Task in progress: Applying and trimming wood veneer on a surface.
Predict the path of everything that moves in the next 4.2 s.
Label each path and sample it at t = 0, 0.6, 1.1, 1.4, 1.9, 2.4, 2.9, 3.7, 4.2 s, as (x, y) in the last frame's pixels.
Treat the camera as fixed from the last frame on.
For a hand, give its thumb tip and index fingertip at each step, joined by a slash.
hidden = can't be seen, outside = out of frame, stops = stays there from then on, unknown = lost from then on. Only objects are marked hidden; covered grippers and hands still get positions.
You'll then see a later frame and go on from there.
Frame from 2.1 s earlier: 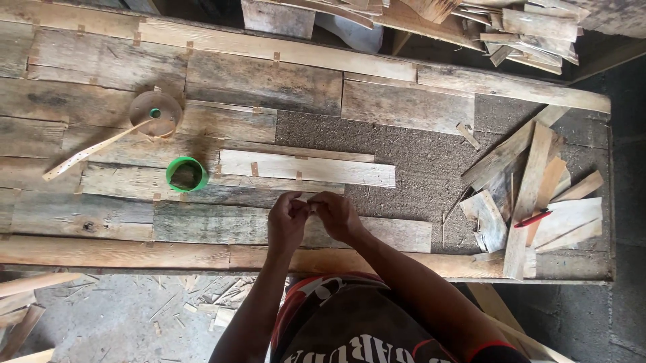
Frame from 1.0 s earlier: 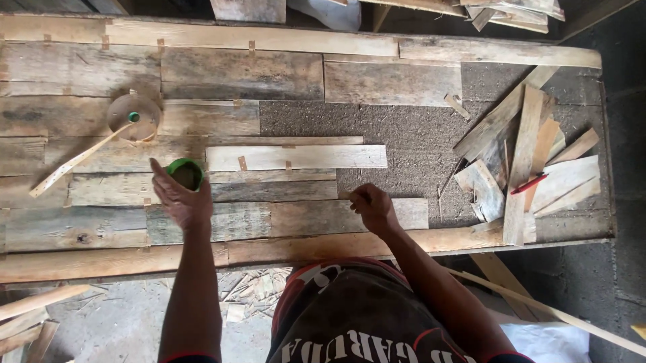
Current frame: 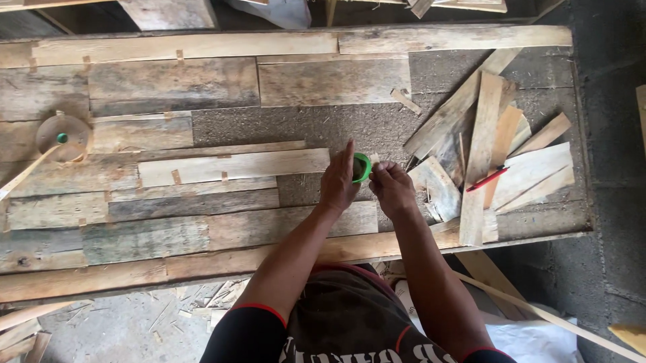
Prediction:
small piece of brown tape: (373, 161) (364, 170) (363, 172) (367, 171) (368, 170) (371, 173) (364, 168) (363, 162) (353, 121)
left hand: (358, 175)/(349, 140) (359, 168)/(336, 154) (361, 164)/(338, 156) (360, 162)/(338, 156) (361, 170)/(355, 157) (361, 170)/(355, 156) (358, 166)/(352, 154) (358, 165)/(348, 157) (352, 125)/(342, 117)
right hand: (381, 166)/(381, 168) (365, 168)/(375, 166) (366, 172)/(376, 171) (371, 174)/(383, 176) (373, 171)/(383, 172) (373, 171)/(383, 170) (383, 190)/(366, 165) (376, 160)/(378, 153) (362, 115)/(362, 116)

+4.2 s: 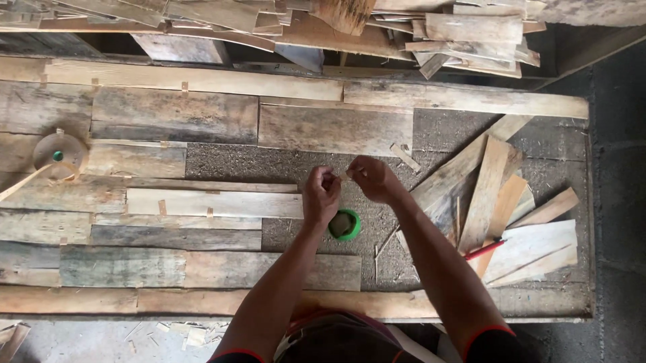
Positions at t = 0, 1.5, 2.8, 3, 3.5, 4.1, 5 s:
small piece of brown tape: (341, 174) (336, 99) stops
left hand: (339, 179)/(331, 169) (347, 126)/(336, 106) (340, 127)/(338, 105) (339, 127)/(338, 104) (340, 125)/(339, 103) (343, 130)/(342, 104) (343, 119)/(338, 89)
right hand: (350, 170)/(351, 169) (340, 89)/(338, 90) (335, 91)/(339, 83) (335, 93)/(339, 86) (345, 82)/(347, 83) (346, 106)/(363, 84) (351, 104)/(363, 83)

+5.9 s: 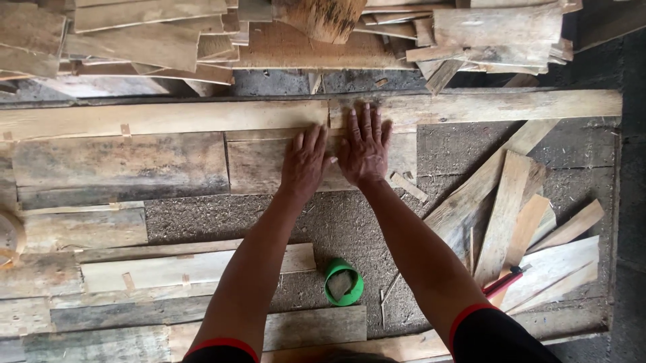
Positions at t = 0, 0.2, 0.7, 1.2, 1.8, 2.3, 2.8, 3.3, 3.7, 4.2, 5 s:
left hand: (336, 159)/(321, 124) (334, 164)/(323, 131) (338, 151)/(322, 118) (333, 212)/(322, 182) (269, 349)/(255, 334) (273, 359)/(269, 361) outside outside outside (109, 361)/(110, 359) (134, 297)/(119, 300)
right hand: (343, 136)/(354, 106) (342, 135)/(353, 105) (342, 135)/(354, 106) (340, 137)/(355, 107) (371, 177)/(372, 155) (432, 280)/(442, 266) (455, 292)/(466, 276) (395, 290)/(398, 287) (377, 304)/(378, 303) (336, 338)/(339, 332) (274, 352)/(275, 343)

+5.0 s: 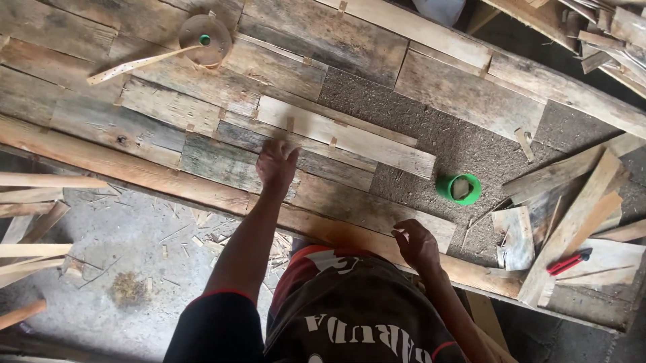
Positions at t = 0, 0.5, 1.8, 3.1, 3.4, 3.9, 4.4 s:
roll of brown paper tape: (205, 40) (205, 40) (203, 33) (362, 147) stops
red utility knife: (568, 262) (568, 262) (568, 262) (568, 262) (590, 271) (595, 264) (621, 280)
left hand: (297, 149)/(287, 146) (266, 130)/(270, 134) (229, 53)/(206, 8) (380, 182)/(393, 147) (393, 208)/(390, 185) (327, 281)/(319, 274) (313, 278)/(322, 278)
right hand: (395, 233)/(397, 227) (392, 229)/(393, 225) (391, 238)/(394, 235) (532, 272)/(546, 269) (569, 279)/(584, 282) (578, 268)/(598, 278) (603, 292)/(602, 285)

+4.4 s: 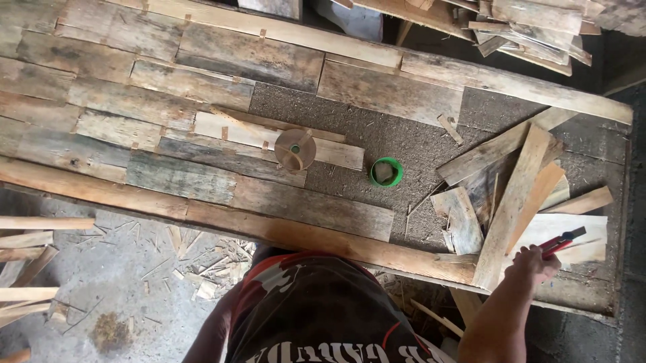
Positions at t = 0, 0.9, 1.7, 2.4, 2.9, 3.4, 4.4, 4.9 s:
red utility knife: (558, 243) (368, 218) (343, 216) (284, 153) (264, 168) (260, 176) (251, 185) (252, 184)
left hand: (251, 282)/(263, 283) (248, 138)/(247, 129) (156, 119)/(159, 122) (211, 199)/(216, 186) (209, 181)/(211, 178) (221, 181)/(224, 175) (200, 178)/(207, 158) (202, 178)/(211, 160)
right hand: (540, 255)/(539, 249) (337, 229)/(346, 228) (312, 224)/(324, 222) (236, 166)/(244, 152) (225, 184)/(234, 176) (220, 193)/(229, 184) (228, 190)/(226, 175) (231, 188)/(230, 176)

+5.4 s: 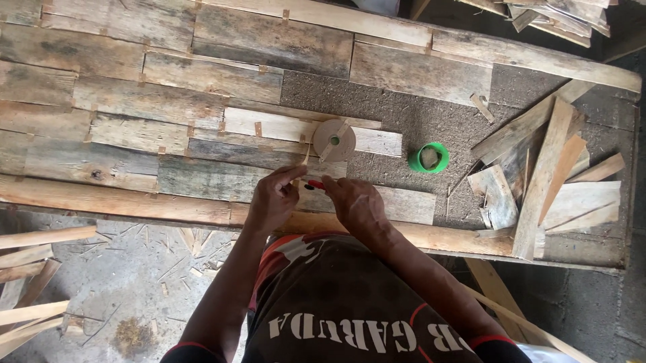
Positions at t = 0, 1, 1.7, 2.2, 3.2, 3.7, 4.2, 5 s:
red utility knife: (318, 185) (337, 168) (347, 169) (333, 184) (339, 190) (344, 168) (347, 186) (341, 172)
left hand: (295, 187)/(304, 167) (321, 196)/(317, 163) (309, 176)/(309, 163) (308, 175)/(310, 164) (317, 189)/(326, 177) (321, 199)/(328, 192) (275, 182)/(277, 176) (306, 193)/(297, 156)
right hand: (331, 191)/(326, 176) (329, 182)/(332, 176) (344, 183)/(346, 176) (338, 189)/(339, 179) (343, 199)/(348, 198) (333, 191)/(335, 185) (341, 201)/(344, 197) (332, 189)/(335, 186)

